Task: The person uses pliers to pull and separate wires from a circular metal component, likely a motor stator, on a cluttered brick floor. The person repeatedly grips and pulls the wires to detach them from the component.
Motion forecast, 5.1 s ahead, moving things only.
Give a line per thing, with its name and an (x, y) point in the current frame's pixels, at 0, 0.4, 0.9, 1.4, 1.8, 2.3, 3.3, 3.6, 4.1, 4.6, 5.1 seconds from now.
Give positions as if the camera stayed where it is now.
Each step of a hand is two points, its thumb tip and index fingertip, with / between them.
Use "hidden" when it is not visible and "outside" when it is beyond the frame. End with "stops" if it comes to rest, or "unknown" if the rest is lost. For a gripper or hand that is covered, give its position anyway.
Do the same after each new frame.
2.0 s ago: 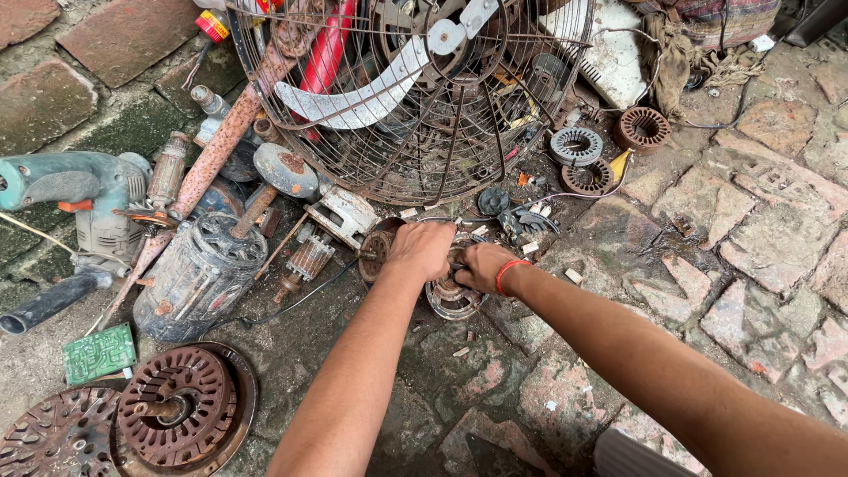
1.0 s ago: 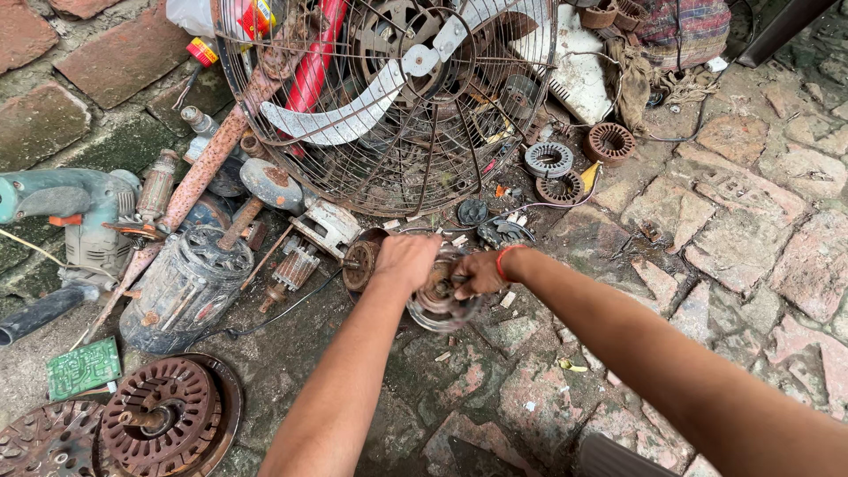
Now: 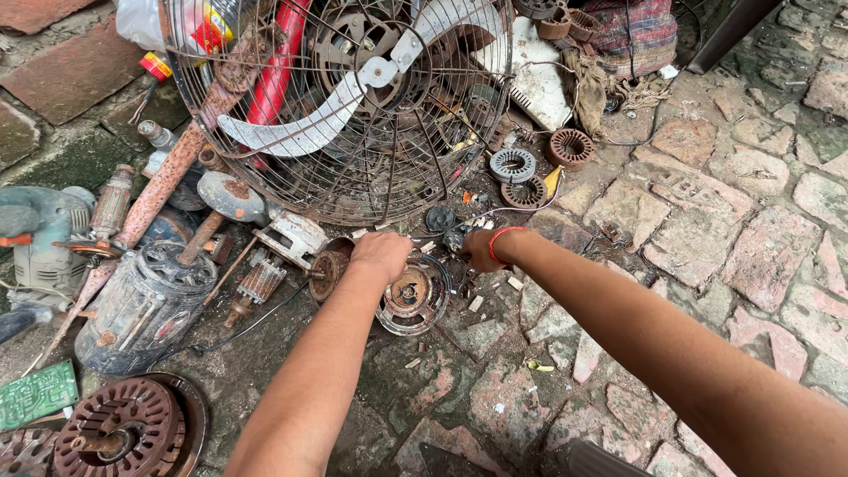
round metal motor stator housing: (411, 294) (415, 295) (416, 295) (413, 296) (413, 296) (416, 294) (409, 270) (408, 269) (410, 252) (423, 282) (423, 281)
tangled black wire bundle: (460, 240) (445, 236) (451, 250) (458, 249) (481, 234) stops
left hand: (389, 263)/(397, 255) (399, 271)/(401, 262) (401, 272)/(402, 264) (401, 273)/(401, 262) (411, 267)/(403, 261) (405, 258)/(411, 257) (388, 259)/(390, 237) (390, 255)/(389, 241) (374, 252)/(375, 222) (387, 266)/(394, 253) (403, 262)/(398, 253)
right hand: (479, 262)/(476, 257) (452, 270)/(442, 244) (457, 271)/(457, 257) (448, 257)/(458, 265) (494, 310)/(500, 310) (518, 304)/(517, 302) (496, 228)/(507, 216) (514, 211)/(522, 218) (483, 221)/(488, 220) (424, 247)/(422, 241) (426, 262)/(428, 243)

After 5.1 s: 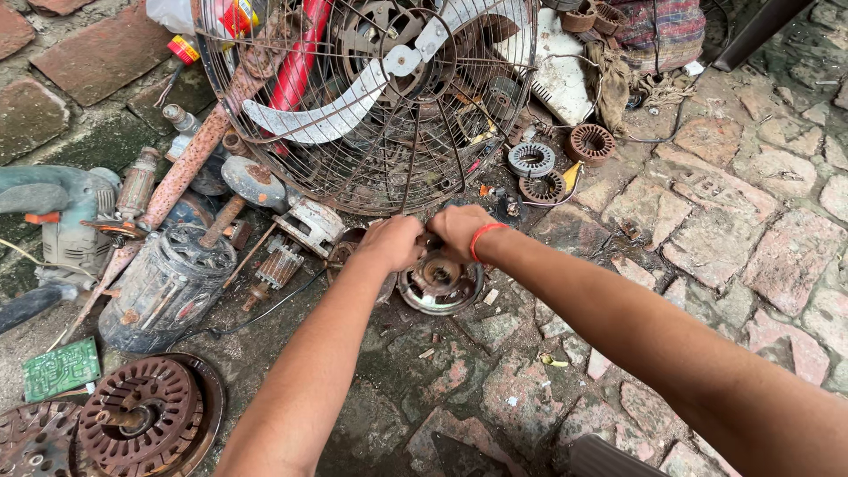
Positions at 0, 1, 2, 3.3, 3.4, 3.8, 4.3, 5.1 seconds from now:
round metal motor stator housing: (439, 274) (439, 255) (452, 264) stops
dark metal pliers: (431, 237) (441, 233) (465, 228) (457, 233) stops
left hand: (420, 254)/(415, 245) (437, 254)/(425, 239) (443, 252)/(435, 245) stops
right hand: (442, 256)/(445, 237) (454, 244)/(447, 229) (465, 240)/(481, 208) (459, 239)/(475, 220) (459, 238)/(474, 220) (459, 239)/(473, 219) (467, 230)/(477, 218) (464, 227)/(481, 217)

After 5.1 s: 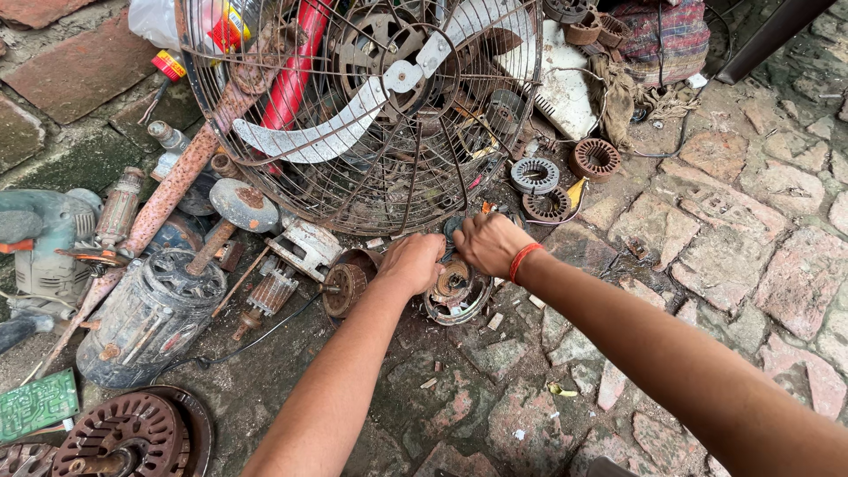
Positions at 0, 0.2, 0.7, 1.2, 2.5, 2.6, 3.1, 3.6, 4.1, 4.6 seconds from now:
dark metal pliers: (454, 249) (455, 247) (461, 248) (466, 253) (480, 251) (484, 247) (475, 252) (481, 252) (478, 250) (473, 251)
left hand: (443, 271)/(434, 262) (441, 268)/(433, 258) (437, 256)/(445, 244) (434, 262)/(451, 247) (439, 266)/(443, 255) (440, 268)/(442, 257) (432, 265)/(439, 258) (441, 248)/(436, 259) (433, 266)/(440, 248) (428, 269)/(440, 245)
right hand: (462, 247)/(479, 236) (465, 247)/(482, 237) (470, 246)/(487, 238) (473, 260)/(502, 249) (480, 267)/(500, 244) (484, 267)/(505, 246) (482, 270)/(493, 249) (483, 270)/(517, 252) (478, 266)/(513, 260) (479, 258)/(508, 259)

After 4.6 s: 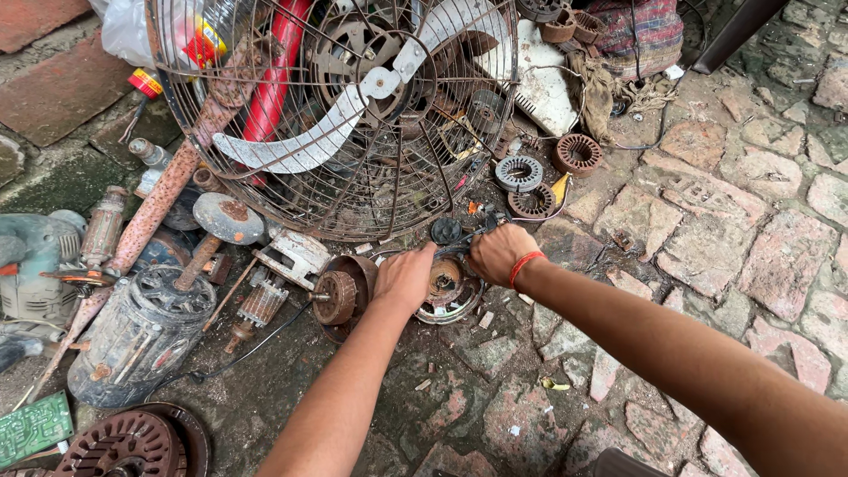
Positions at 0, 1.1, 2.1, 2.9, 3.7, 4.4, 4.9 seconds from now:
left hand: (417, 271)/(428, 246) (413, 269)/(435, 245) (424, 280)/(425, 262) (434, 263)/(435, 255) (447, 260)/(449, 255) (432, 246)/(433, 236) (434, 247)/(435, 239)

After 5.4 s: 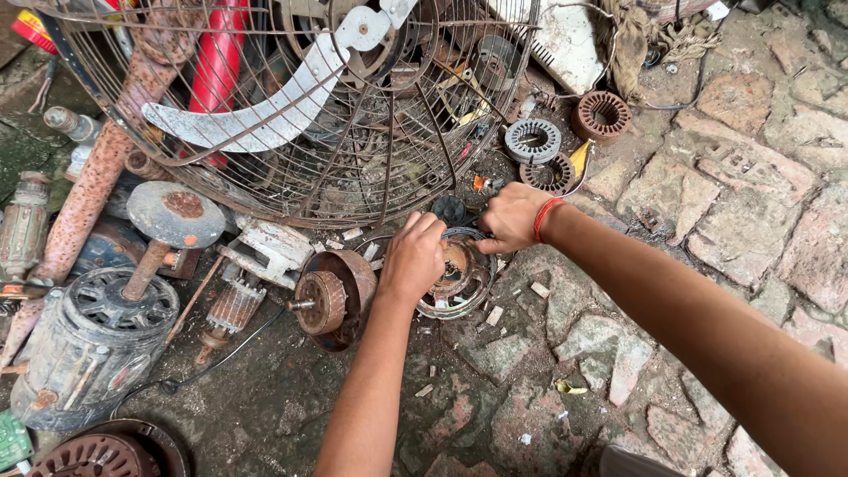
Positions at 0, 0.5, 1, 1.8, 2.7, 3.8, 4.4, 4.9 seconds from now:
dark metal pliers: (470, 233) (464, 226) (471, 232) (476, 228) (482, 237) (485, 241) (489, 236) (478, 231)
right hand: (475, 246)/(516, 231) (461, 239)/(497, 241) (477, 250)/(512, 233) (460, 257)/(511, 251) (477, 255)/(523, 246) (483, 265)/(528, 251) (481, 259)/(526, 237) (467, 247)/(507, 239)

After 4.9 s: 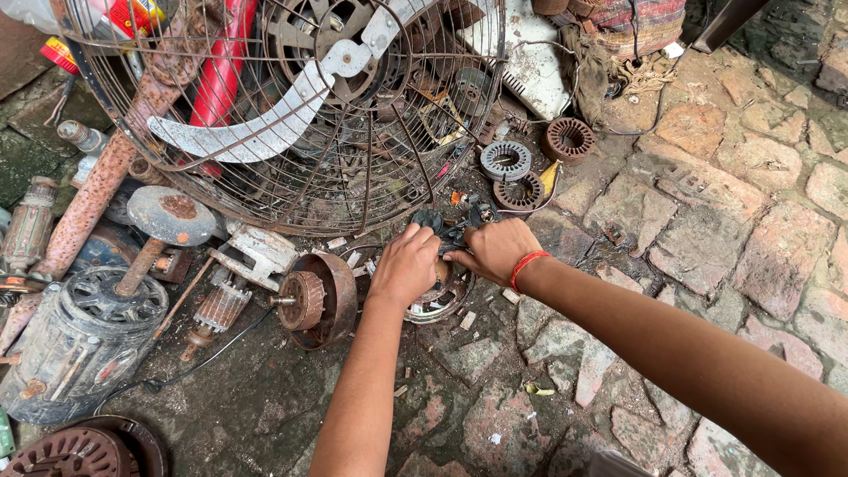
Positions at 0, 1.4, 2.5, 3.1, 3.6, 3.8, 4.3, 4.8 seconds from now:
left hand: (426, 253)/(432, 252) (429, 251)/(432, 253) (431, 252)/(435, 252) (428, 257)/(434, 256) (420, 259)/(415, 246) (421, 263)/(415, 247) (435, 262)/(432, 250) (434, 259)/(430, 250)
right hand: (446, 257)/(484, 251) (448, 254)/(481, 245) (453, 261)/(485, 250) (456, 263)/(490, 255) (449, 260)/(486, 247) (452, 256)/(483, 233) (447, 256)/(477, 237) (445, 255)/(481, 242)

